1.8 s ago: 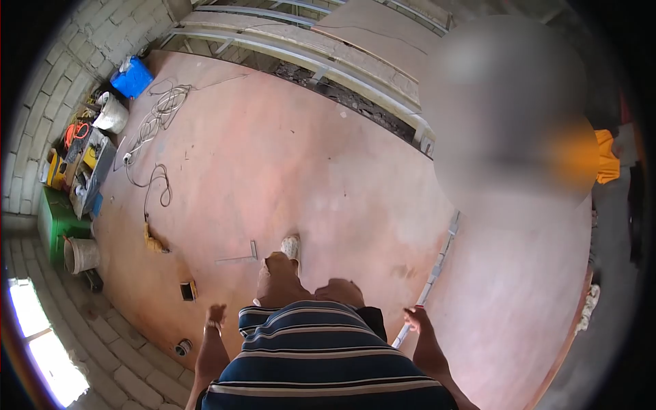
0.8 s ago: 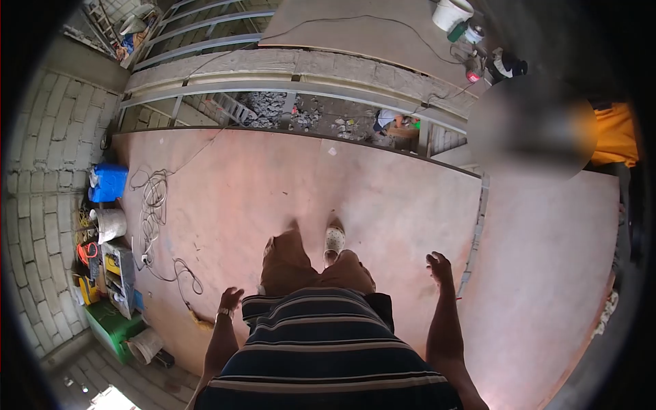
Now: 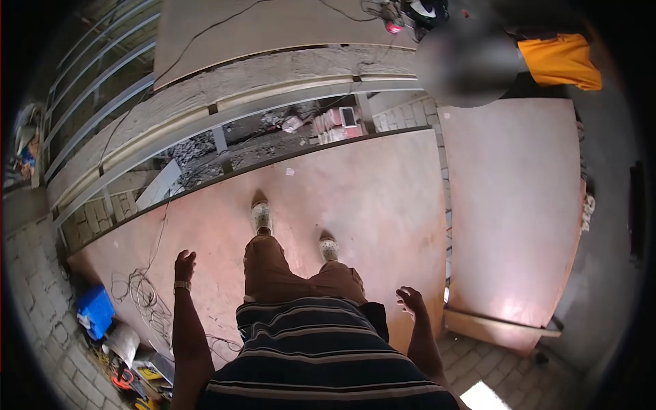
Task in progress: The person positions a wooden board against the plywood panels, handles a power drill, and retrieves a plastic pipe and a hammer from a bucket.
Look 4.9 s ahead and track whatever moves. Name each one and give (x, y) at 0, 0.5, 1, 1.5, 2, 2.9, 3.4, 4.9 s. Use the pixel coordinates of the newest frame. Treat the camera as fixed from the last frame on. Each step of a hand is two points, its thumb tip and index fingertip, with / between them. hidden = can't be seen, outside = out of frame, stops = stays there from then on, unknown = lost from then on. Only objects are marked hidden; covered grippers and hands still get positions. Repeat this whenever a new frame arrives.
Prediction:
left hand: (195, 253)/(189, 251) (203, 234)/(196, 231) (237, 147)/(227, 141) (285, 98)/(271, 92) (283, 25)/(274, 25) outside outside (433, 49)/(436, 57)
right hand: (398, 291)/(401, 289) (376, 302)/(379, 301) (375, 275)/(373, 277) (412, 227)/(408, 229) (438, 145)/(436, 153) (430, 72)/(428, 82) (427, 88)/(421, 99) (276, 42)/(271, 47)

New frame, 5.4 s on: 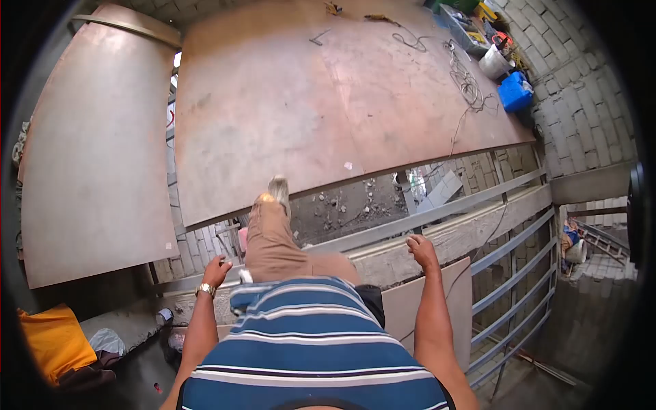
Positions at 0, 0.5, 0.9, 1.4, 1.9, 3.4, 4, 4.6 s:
left hand: (229, 264)/(223, 258) (223, 276)/(217, 273) (228, 247)/(222, 243) (228, 260)/(222, 254) (241, 301)/(235, 296) (220, 351)/(219, 350) (132, 297)/(132, 295) (63, 277)/(65, 278)
right hand: (407, 239)/(408, 237) (404, 238)/(404, 236) (414, 277)/(412, 278) (428, 321)/(425, 321) (449, 306)/(446, 304) (377, 267)/(380, 270) (287, 278)/(297, 279) (272, 300)/(277, 305)

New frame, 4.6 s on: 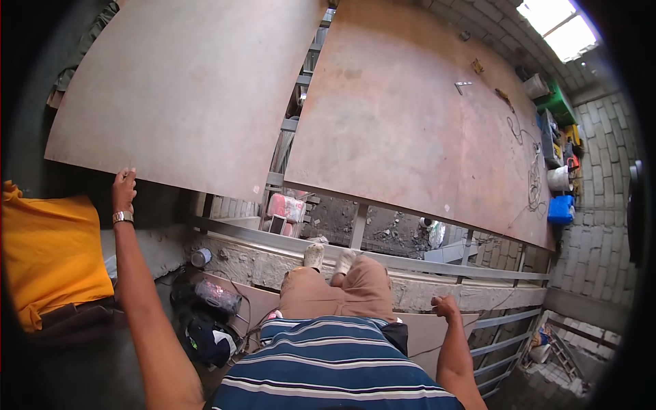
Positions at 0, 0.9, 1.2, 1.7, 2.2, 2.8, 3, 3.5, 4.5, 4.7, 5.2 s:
left hand: (133, 169)/(129, 170) (83, 128)/(67, 125) (71, 126)/(56, 119) (71, 125)/(54, 119) (71, 126)/(53, 121) (139, 102)/(125, 99) (271, 139)/(266, 138) (297, 150)/(291, 154) (304, 149)/(291, 151) (303, 152)/(288, 149) (234, 126)/(231, 107)
right hand: (434, 299)/(432, 303) (416, 269)/(413, 273) (383, 297)/(381, 300) (379, 295)/(375, 299) (375, 291)/(372, 293) (351, 238)/(347, 245) (344, 214)/(341, 221) (331, 186)/(327, 189) (327, 193)/(323, 197) (332, 192)/(328, 195) (354, 276)/(353, 279)

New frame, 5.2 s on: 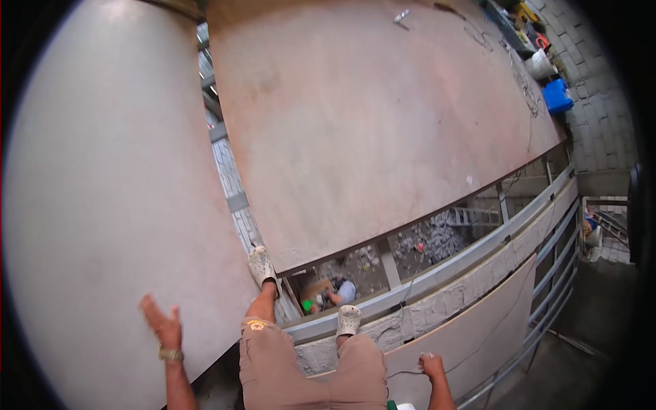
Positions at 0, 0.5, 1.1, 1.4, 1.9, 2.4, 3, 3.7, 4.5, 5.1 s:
left hand: (175, 310)/(150, 295) (140, 393)/(110, 371) (141, 397)/(113, 374) (136, 384)/(113, 367) (184, 141)/(174, 145) (227, 61)/(215, 73) outside unknown
right hand: (420, 355)/(420, 358) (473, 378)/(470, 384) (494, 359)/(490, 365) (512, 284)/(509, 292) (527, 198)/(525, 209) (512, 102)/(512, 109) (514, 81)/(515, 83) (481, 1)/(482, 2) outside outside

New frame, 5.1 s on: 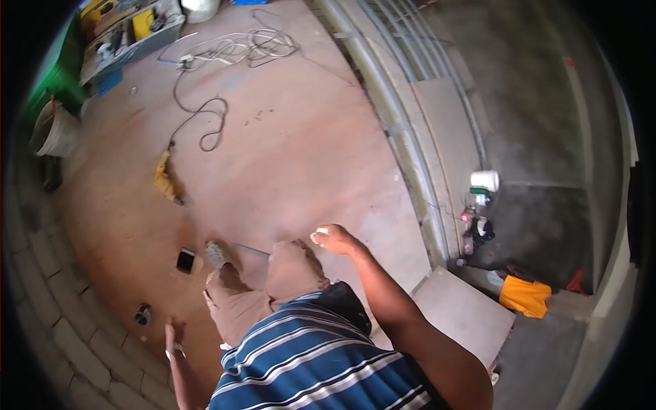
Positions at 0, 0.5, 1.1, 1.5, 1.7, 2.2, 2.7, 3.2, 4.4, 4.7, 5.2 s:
yellow corded power drill: (164, 180) (164, 180) (165, 179) (193, 187) (212, 199) (205, 218) (232, 210) (205, 252) (185, 277) (183, 273) (178, 304)
left hand: (178, 318)/(178, 316) (147, 206)/(135, 208) (181, 187)/(167, 190) (200, 197)/(192, 197) (218, 216)/(212, 206) (203, 283)/(189, 283) (283, 330)/(282, 335) (249, 349)/(251, 348) (269, 349)/(272, 348) (278, 339)/(281, 339) (281, 337)/(285, 336)
right hand: (315, 236)/(320, 241) (292, 182)/(295, 189) (321, 205)/(323, 210) (227, 144)/(229, 140) (222, 167)/(224, 158) (220, 220)/(222, 217) (247, 205)/(242, 198) (217, 244)/(212, 238) (194, 262)/(188, 257) (192, 257)/(185, 252) (183, 287)/(174, 280)

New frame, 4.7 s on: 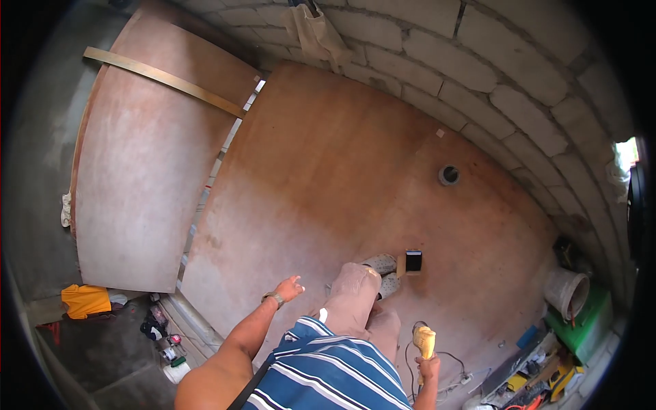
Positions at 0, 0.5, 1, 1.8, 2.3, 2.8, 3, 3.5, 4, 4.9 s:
yellow corded power drill: (424, 340) (429, 325) (419, 227) (416, 163) (423, 170) (426, 183) (428, 188) (429, 192) (414, 178) hidden
left hand: (303, 289)/(298, 276) (299, 283)/(294, 273) (288, 173)/(285, 169) (315, 167)/(312, 166) (396, 207)/(394, 205) (403, 211)/(403, 209) (404, 208)/(404, 206) (406, 197)/(405, 196) (323, 166)/(322, 168) (293, 88)/(295, 90)
right hand: (417, 359)/(424, 355) (423, 348)/(434, 342) (422, 280)/(435, 272) (425, 208)/(434, 203) (431, 198)/(431, 199) (435, 208)/(433, 211) (436, 214)/(435, 215) (436, 214)/(446, 213) (420, 222)/(426, 217) (330, 86)/(337, 79)

